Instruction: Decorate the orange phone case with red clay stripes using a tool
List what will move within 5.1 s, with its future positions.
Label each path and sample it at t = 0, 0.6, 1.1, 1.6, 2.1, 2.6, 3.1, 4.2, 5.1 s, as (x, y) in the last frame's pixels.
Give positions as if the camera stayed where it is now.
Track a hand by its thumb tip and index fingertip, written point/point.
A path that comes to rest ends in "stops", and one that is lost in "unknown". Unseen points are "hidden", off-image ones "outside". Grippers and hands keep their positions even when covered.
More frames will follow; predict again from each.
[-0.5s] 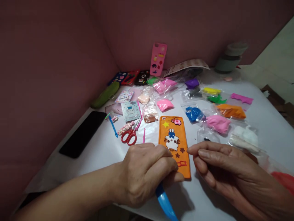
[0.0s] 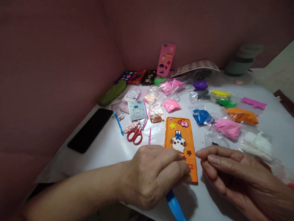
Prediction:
blue plastic sculpting tool: (171, 197) (172, 195) (170, 207) (174, 205) (174, 202) (176, 207) (170, 196) (165, 191) (141, 163)
left hand: (186, 177)/(188, 172) (182, 173)/(187, 170) (193, 193)/(194, 183) (190, 186)/(199, 172) (188, 186)/(195, 176) (186, 185)/(190, 179) (183, 179)/(192, 171) (177, 168)/(185, 164) (170, 146)/(179, 145)
right hand: (208, 159)/(202, 155) (200, 145)/(188, 139) (190, 168)/(185, 173) (188, 177)/(195, 195) (192, 173)/(195, 189) (189, 172)/(194, 186) (192, 168)/(190, 177) (192, 164)/(195, 169) (195, 161)/(196, 166)

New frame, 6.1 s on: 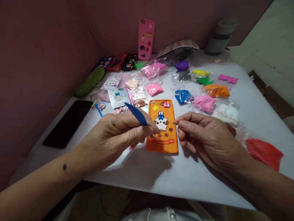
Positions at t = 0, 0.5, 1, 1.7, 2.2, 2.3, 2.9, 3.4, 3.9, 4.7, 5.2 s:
blue plastic sculpting tool: (142, 120) (135, 133) (138, 136) (139, 138) stops
left hand: (153, 128)/(161, 135) (148, 135)/(156, 141) (149, 137)/(156, 142) (147, 137)/(157, 143) (145, 138)/(156, 143) (145, 139)/(156, 143) (147, 140)/(157, 144) (148, 140)/(156, 146) (146, 139)/(156, 145) (145, 137)/(156, 142) (147, 140)/(157, 144)
right hand: (175, 120)/(175, 125) (175, 117)/(175, 121) (170, 123)/(168, 126) (169, 127)/(168, 130) (170, 129)/(167, 131) (169, 130)/(167, 131) (169, 131)/(167, 133) stops

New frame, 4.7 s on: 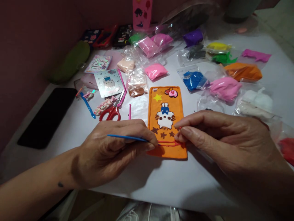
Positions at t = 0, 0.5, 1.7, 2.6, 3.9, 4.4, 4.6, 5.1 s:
blue plastic sculpting tool: (135, 138) (136, 141) (136, 143) (133, 136) (67, 197) (129, 178) (132, 193) (139, 203)
left hand: (144, 139)/(160, 146) (148, 141)/(161, 148) (149, 145)/(163, 151) (144, 141)/(165, 149) (88, 206)/(118, 210) (152, 189)/(159, 181) (157, 210)/(164, 206) (154, 201)/outside
right hand: (179, 130)/(175, 135) (178, 130)/(175, 134) (173, 126)/(171, 123) (181, 130)/(178, 131) (190, 216)/(196, 198) (177, 201)/(175, 190) (167, 220)/(172, 200) outside

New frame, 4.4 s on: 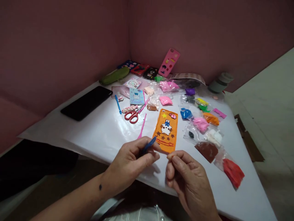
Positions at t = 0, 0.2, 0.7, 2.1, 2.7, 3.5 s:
blue plastic sculpting tool: (147, 147) (148, 153) (148, 161) (144, 155) (139, 138) (123, 134)
left hand: (158, 153)/(161, 153) (159, 162)/(163, 161) (155, 163)/(165, 169) (157, 167)/(153, 173) (149, 143)/(137, 157) (134, 137)/(130, 145)
right hand: (171, 155)/(167, 160) (164, 164)/(164, 166) (162, 163)/(159, 176) (164, 164)/(160, 174) stops

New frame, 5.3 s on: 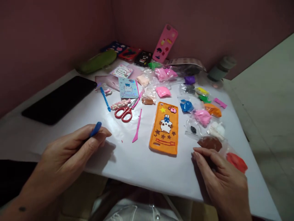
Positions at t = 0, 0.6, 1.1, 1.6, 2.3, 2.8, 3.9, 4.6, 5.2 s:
blue plastic sculpting tool: (94, 131) (94, 127) (94, 123) (89, 128) (83, 136) stops
right hand: (198, 153)/(193, 152) (202, 155)/(198, 151) (191, 173)/(190, 160) (135, 178)/(131, 160) (113, 159)/(120, 141) (110, 159)/(118, 141) (111, 158)/(120, 141) (112, 160)/(120, 143) (127, 161)/(119, 146)

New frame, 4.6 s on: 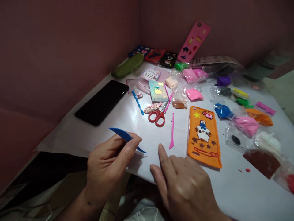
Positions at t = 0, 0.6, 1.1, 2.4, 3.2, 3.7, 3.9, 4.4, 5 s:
blue plastic sculpting tool: (129, 139) (129, 139) (128, 148) (142, 171) (144, 169) (144, 169) (144, 169) (143, 171) (142, 167)
tiny red clay piece: hidden hidden (173, 149) (174, 158) (175, 162) stops
left hand: (137, 140)/(140, 143) (136, 140)/(141, 143) (138, 147)/(142, 150) (156, 168)/(165, 172) stops
right hand: (155, 164)/(158, 147) (171, 167)/(162, 150) (183, 163)/(173, 151) (184, 168)/(174, 161) (184, 169)/(174, 162) (181, 168)/(173, 163) stops

